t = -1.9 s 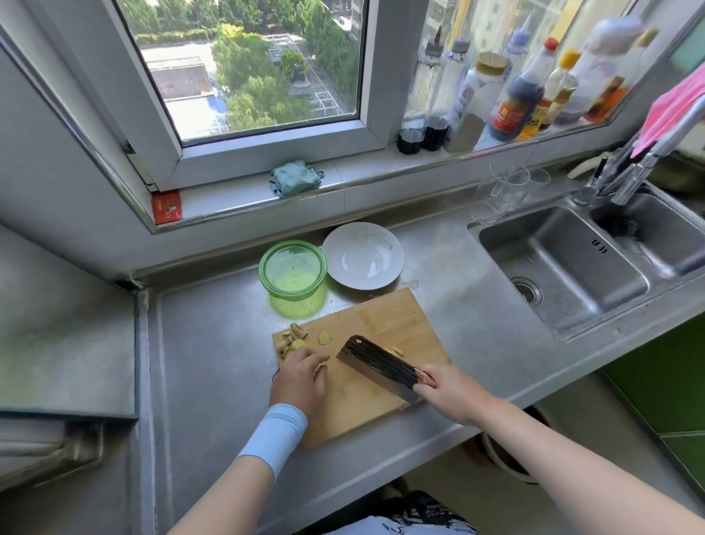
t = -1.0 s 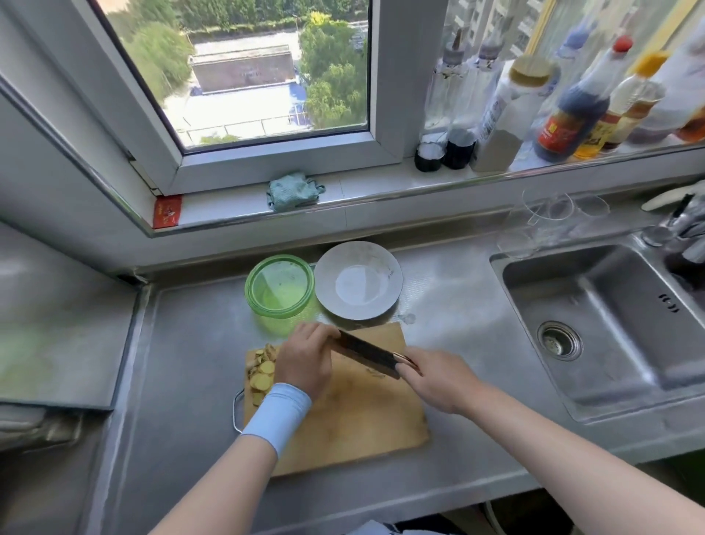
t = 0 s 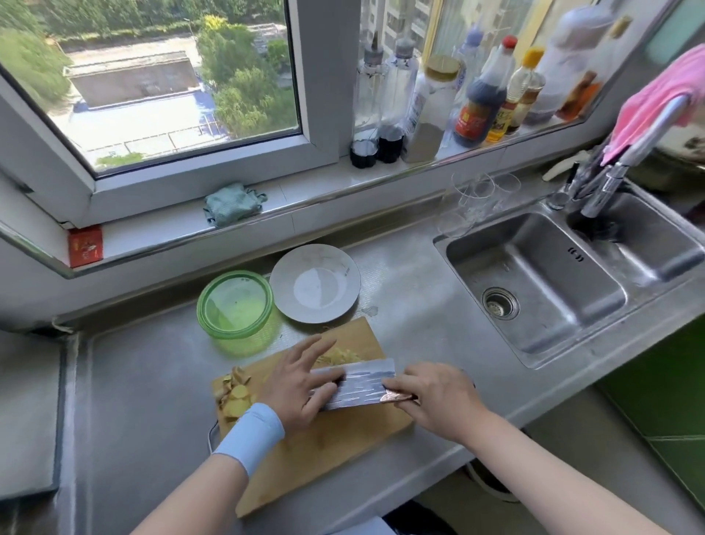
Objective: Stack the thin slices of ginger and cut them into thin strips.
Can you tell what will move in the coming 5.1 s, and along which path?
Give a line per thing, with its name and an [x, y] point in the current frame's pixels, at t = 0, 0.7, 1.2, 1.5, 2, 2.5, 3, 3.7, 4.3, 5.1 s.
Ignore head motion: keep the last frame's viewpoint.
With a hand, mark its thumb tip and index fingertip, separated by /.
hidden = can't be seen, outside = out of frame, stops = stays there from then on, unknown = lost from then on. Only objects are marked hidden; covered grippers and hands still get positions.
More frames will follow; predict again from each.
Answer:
cleaver with dark handle: [376, 385] [378, 385] [364, 372] [358, 378] [347, 363] [345, 361] [353, 353] stops
left hand: [333, 378]/[343, 369] [345, 360]/[352, 351] [298, 339]/[304, 331] [276, 371]/[285, 352] [244, 398]/[254, 376] [266, 386]/[271, 360] [320, 385]/[325, 360] [217, 411]/[227, 392] [238, 418]/[234, 414] [237, 418]/[241, 422]
right hand: [395, 398]/[390, 384] [399, 404]/[392, 382] [399, 378]/[398, 385] [384, 385]/[385, 395] [371, 372]/[370, 377] [372, 396]/[363, 372] [378, 370]/[371, 358] [279, 392]/[264, 385] [234, 391]/[231, 380] [294, 432]/[295, 428]

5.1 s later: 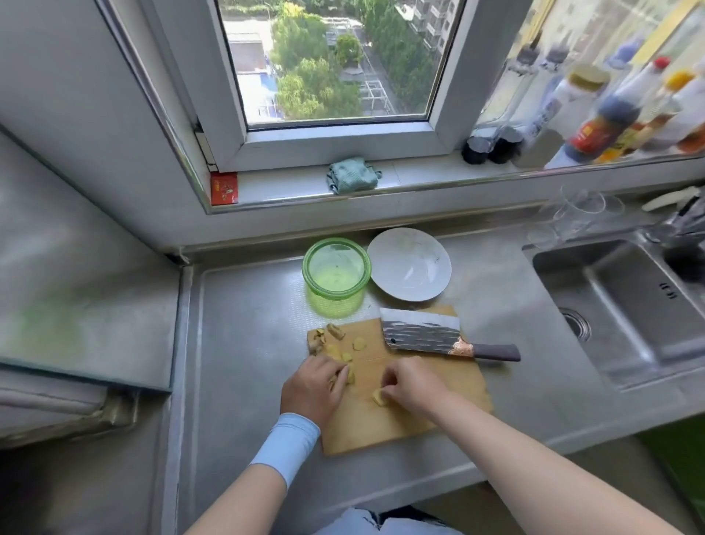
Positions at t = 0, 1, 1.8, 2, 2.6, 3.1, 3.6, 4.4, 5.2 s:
stack of thin ginger slices: [381, 397] [420, 382] [412, 392] [415, 393] [415, 393] [415, 393] [415, 393] [427, 391] [422, 392]
left hand: [345, 367]/[344, 372] [411, 390]/[408, 374] [419, 398]/[410, 390] [405, 386]/[395, 384] [329, 371]/[325, 360] [346, 352]/[351, 352] [401, 381]/[407, 379] [426, 399]/[422, 379] [425, 397]/[420, 382]
right hand: [384, 394]/[384, 391] [429, 382]/[428, 381] [415, 387]/[413, 384] [408, 367]/[406, 364] [336, 363]/[341, 357] [390, 349]/[393, 354] [428, 387]/[429, 388] [440, 390]/[443, 396] [434, 391]/[423, 378]

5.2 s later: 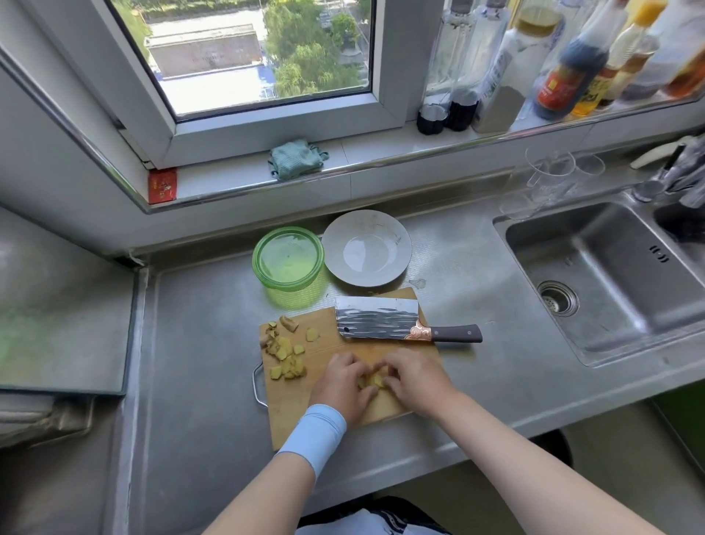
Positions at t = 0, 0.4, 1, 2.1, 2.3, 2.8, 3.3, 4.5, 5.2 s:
stack of thin ginger slices: [374, 379] [375, 380] [364, 383] [364, 383] [364, 383] [364, 383] [364, 383] [389, 380] [384, 378]
left hand: [377, 384]/[373, 369] [378, 385]/[372, 371] [317, 355]/[321, 346] [275, 354]/[275, 345] [276, 356]/[274, 347] [270, 341]/[274, 334] [299, 328]/[304, 327] [385, 383]/[382, 369] [386, 387]/[379, 380]
right hand: [385, 378]/[375, 365] [380, 373]/[392, 380] [340, 342]/[338, 339] [285, 351]/[281, 333] [285, 353]/[279, 340] [305, 341]/[298, 335] [310, 333]/[314, 323] [403, 381]/[400, 380] [396, 365]/[385, 352]

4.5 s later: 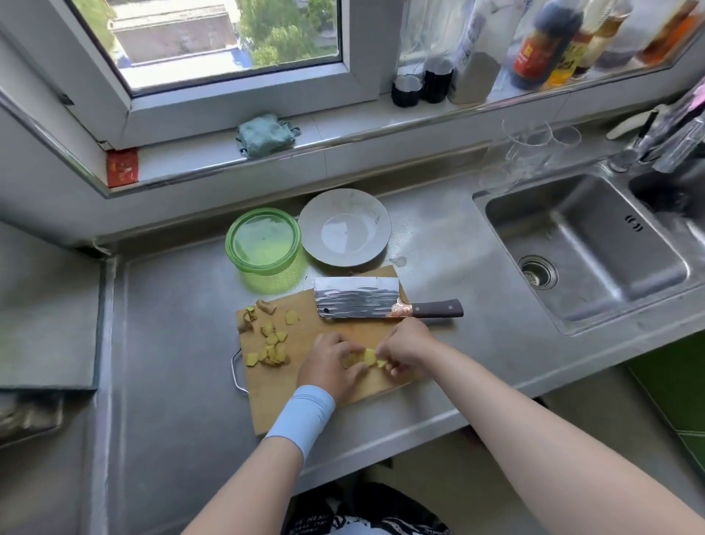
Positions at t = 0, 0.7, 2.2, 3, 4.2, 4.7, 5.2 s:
left hand: [368, 362]/[363, 349] [368, 366]/[361, 359] [255, 353]/[259, 341] [308, 335]/[309, 333] [337, 329]/[335, 328] [248, 358]/[249, 344] [250, 352]/[247, 351]
right hand: [385, 359]/[382, 358] [377, 344]/[365, 331] [293, 316]/[287, 319] [354, 323]/[354, 324] [328, 331]/[334, 328] [287, 317]/[287, 316] [267, 325]/[268, 319]

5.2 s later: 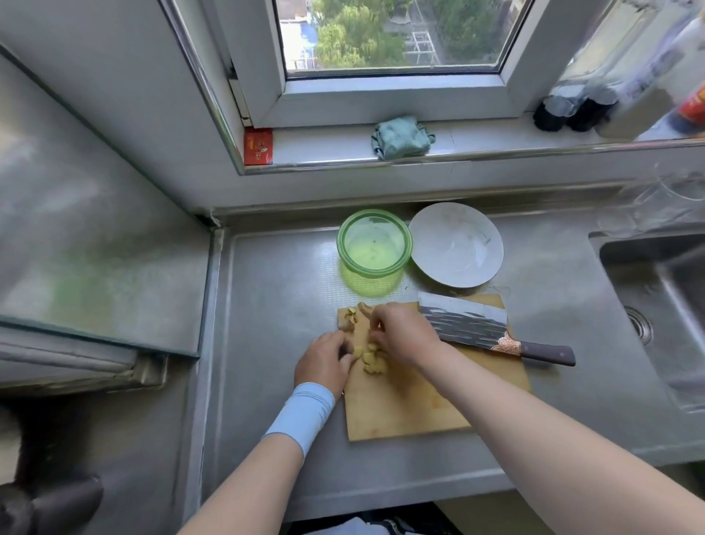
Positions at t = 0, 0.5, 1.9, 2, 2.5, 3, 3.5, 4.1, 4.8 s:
cleaver with dark handle: [483, 329] [483, 329] [483, 329] [483, 329] [481, 328] [495, 317] [501, 316] [495, 388] [486, 384]
left hand: [352, 354]/[349, 353] [351, 344]/[352, 343] [478, 392]/[475, 376] [473, 395]/[471, 380] [476, 390]/[463, 367] [431, 326]/[435, 315] [477, 331]/[492, 321] [464, 393]/[466, 398] [467, 391]/[466, 398]
right hand: [372, 331]/[373, 325] [381, 317]/[378, 315] [487, 382]/[482, 381] [482, 386]/[477, 385] [533, 356]/[516, 339] [543, 337]/[520, 326] [534, 337]/[540, 353] [524, 418]/[516, 390] [519, 424]/[509, 398]

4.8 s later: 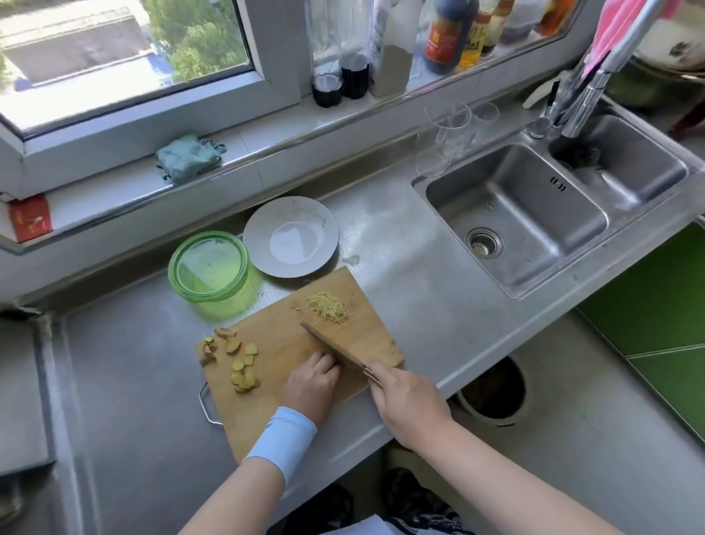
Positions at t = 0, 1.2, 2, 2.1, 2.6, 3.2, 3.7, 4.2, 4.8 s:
right hand: [370, 378]/[362, 358] [379, 391]/[368, 367] [380, 393]/[367, 370] [384, 397]/[371, 374] [382, 395]/[372, 381] [361, 385]/[358, 376] [363, 383]/[359, 375] [367, 383]/[362, 376] [378, 390]/[376, 387]

